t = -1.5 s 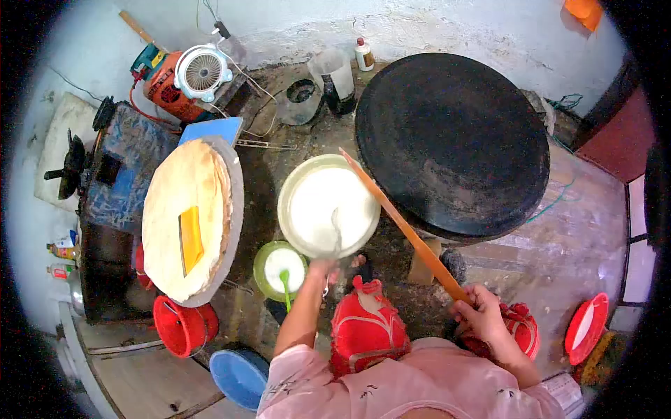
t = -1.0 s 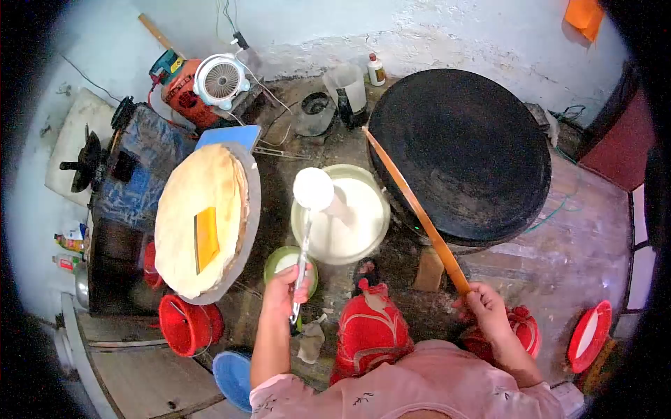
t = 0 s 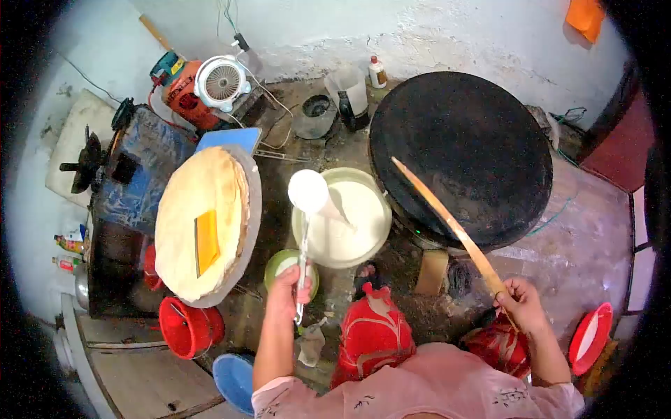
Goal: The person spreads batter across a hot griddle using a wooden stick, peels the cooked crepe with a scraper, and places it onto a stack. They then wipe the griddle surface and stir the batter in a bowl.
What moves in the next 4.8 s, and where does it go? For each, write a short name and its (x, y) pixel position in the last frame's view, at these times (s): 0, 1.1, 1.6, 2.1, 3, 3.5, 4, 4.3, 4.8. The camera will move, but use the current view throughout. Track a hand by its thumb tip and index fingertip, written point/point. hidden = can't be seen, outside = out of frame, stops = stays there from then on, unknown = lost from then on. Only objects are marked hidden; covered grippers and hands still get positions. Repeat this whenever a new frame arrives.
metal ladle: (305, 233) (392, 145) (392, 167) (395, 159) (378, 110) (331, 231) (337, 240) stops
long flat wooden stick: (453, 226) (478, 185) (451, 175) (465, 178) (427, 154) (433, 154) (451, 128) (451, 113) (440, 124)
left hand: (297, 265)/(308, 263) (388, 169)/(396, 174) (402, 197)/(396, 186) (399, 182)/(396, 174) (370, 152)/(386, 131) (325, 259)/(337, 248) (333, 267)/(342, 256) stops
right hand: (500, 295)/(500, 292) (510, 234)/(511, 215) (487, 217)/(484, 201) (498, 218)/(495, 201) (465, 191)/(455, 170) (467, 192)/(460, 172) (472, 160)/(468, 142) (473, 148)/(470, 134) (463, 161)/(460, 143)

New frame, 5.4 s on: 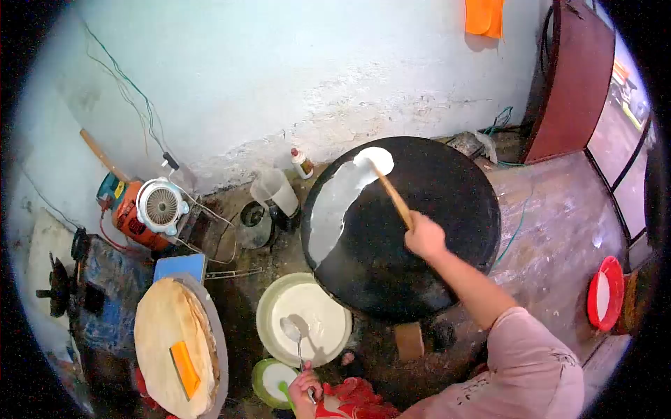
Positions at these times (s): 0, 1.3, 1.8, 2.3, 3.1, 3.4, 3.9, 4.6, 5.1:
metal ladle: (300, 351) (296, 355) (292, 358) (276, 362) (290, 366) (291, 366) (289, 367) (287, 373) (284, 376)
long flat wooden stick: (393, 195) (440, 191) (463, 199) (464, 175) (439, 199) (418, 208) (415, 211) (394, 241) (394, 278)
left hand: (303, 373)/(308, 364) (295, 374)/(300, 380) (294, 374)/(293, 377) (282, 394)/(282, 403) (292, 385)/(304, 377) (291, 388)/(303, 380) (293, 388)/(305, 380) (292, 392)/(304, 384) (289, 396)/(301, 389)
right hand: (414, 229)/(411, 209) (450, 240)/(454, 212) (476, 235)/(479, 215) (472, 201)/(469, 190) (460, 224)/(456, 219) (444, 227)/(440, 220) (438, 233)/(436, 226) (425, 261)/(421, 254) (437, 290)/(432, 280)

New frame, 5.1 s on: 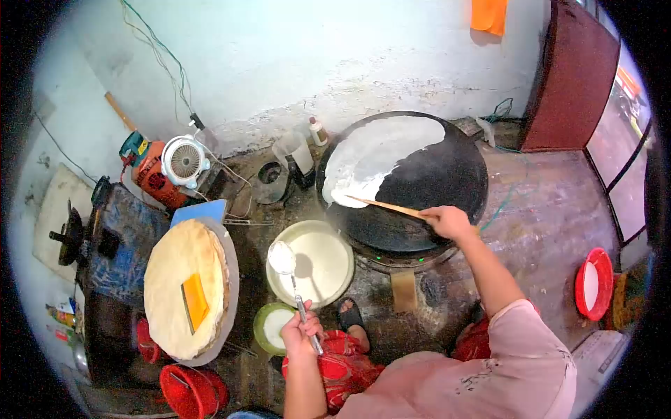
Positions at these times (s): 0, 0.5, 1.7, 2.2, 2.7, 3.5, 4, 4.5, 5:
metal ladle: (295, 288) (290, 298) (287, 302) (293, 303) (298, 299) (313, 288) (323, 273) (332, 260) (330, 258)
long flat wooden stick: (393, 207) (397, 245) (360, 245) (405, 240) (396, 260) (449, 242) (472, 234) (489, 184) (483, 155)
left hand: (296, 310)/(308, 303) (292, 318)/(303, 311) (288, 325)/(299, 319) (293, 325)/(305, 318) (297, 321)/(309, 314) (311, 311)/(325, 303) (319, 296)/(332, 289) (329, 284)/(342, 276) (328, 283)/(337, 275)
right hand: (428, 220)/(424, 213) (428, 281)/(425, 259) (367, 282)/(369, 255) (405, 290)/(412, 262) (412, 287)/(414, 270) (468, 267)/(465, 250) (494, 241)/(486, 232) (507, 203)/(499, 191) (495, 168)/(486, 159)

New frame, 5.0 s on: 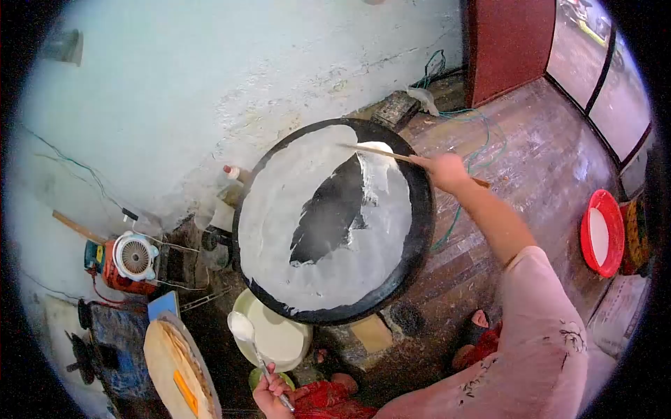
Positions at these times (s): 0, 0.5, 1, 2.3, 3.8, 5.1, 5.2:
metal ladle: (255, 352) (256, 346) (254, 355) (245, 378) (249, 383) stops
long flat wooden stick: (409, 159) (377, 146) (381, 181) (372, 221) (367, 246) (365, 280) (361, 289)
left hand: (261, 375)/(266, 367) (263, 375)/(269, 361) (262, 381)/(269, 368) (257, 395)/(264, 388) (258, 397)/(265, 390) (263, 399)/(273, 390) (263, 402)/(273, 394)
right hand: (431, 171)/(415, 162) (400, 157)/(392, 150) (405, 189)/(400, 185) (403, 244)/(402, 236) (406, 284)/(395, 267) (398, 300)/(396, 290) (399, 304)/(395, 295)

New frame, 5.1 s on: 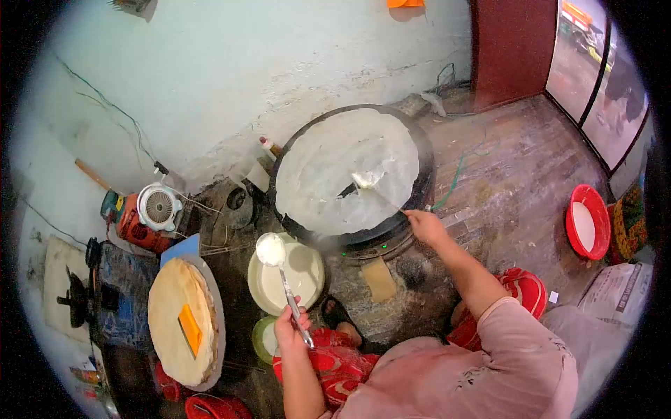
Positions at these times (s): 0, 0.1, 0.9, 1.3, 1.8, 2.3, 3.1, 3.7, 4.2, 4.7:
metal ladle: (284, 281) (286, 277) (324, 231) (323, 229) (242, 257) (292, 298) stops
long flat wooden stick: (386, 200) (383, 205) (379, 214) (348, 203) (374, 214) (387, 224) (376, 216) (383, 180) (374, 176) (351, 187)
left hand: (287, 305)/(298, 298) (288, 307)/(298, 300) (331, 256)/(339, 263) (313, 254)/(327, 243) (233, 295)/(246, 281) (260, 311)/(264, 313) (296, 267)/(301, 261) (305, 263)/(310, 257) (312, 262)/(320, 255) (317, 264)/(325, 257)
right hand: (410, 216)/(408, 212) (411, 219)/(407, 214) (393, 242)/(393, 235) (382, 230)/(377, 221) (395, 232)/(392, 226) (396, 258)/(397, 249) (406, 264)/(405, 238) (402, 205)/(399, 196) (391, 194)/(394, 190) (378, 205)/(370, 198)

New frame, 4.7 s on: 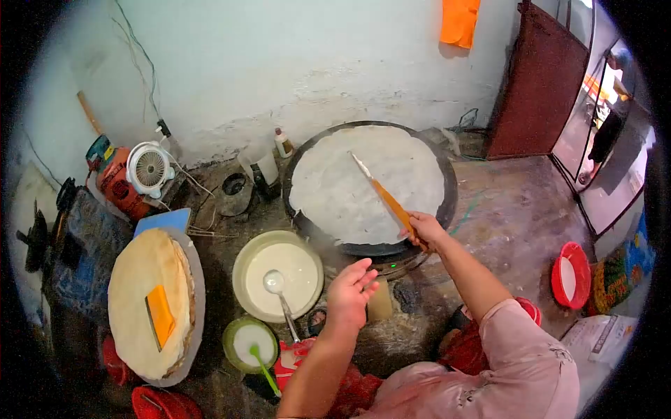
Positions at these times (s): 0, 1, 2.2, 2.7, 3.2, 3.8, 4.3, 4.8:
long flat wooden stick: (386, 197) (368, 205) (432, 213) (433, 222) (437, 229) (393, 303) (348, 287) (270, 334)
left hand: (359, 267)/(364, 261) (369, 271)/(376, 262) (372, 277)/(377, 269) (375, 279)/(379, 272) (375, 279)/(379, 271) (375, 284)/(379, 275) (207, 315)/(203, 302) (281, 371)/(271, 370)
right hand: (410, 221)/(401, 213) (398, 222)/(392, 218) (442, 251)/(442, 239) (450, 259)/(447, 247) (458, 267)/(454, 257) (410, 307)/(403, 295) (393, 316)/(388, 297) (301, 329)/(295, 323)

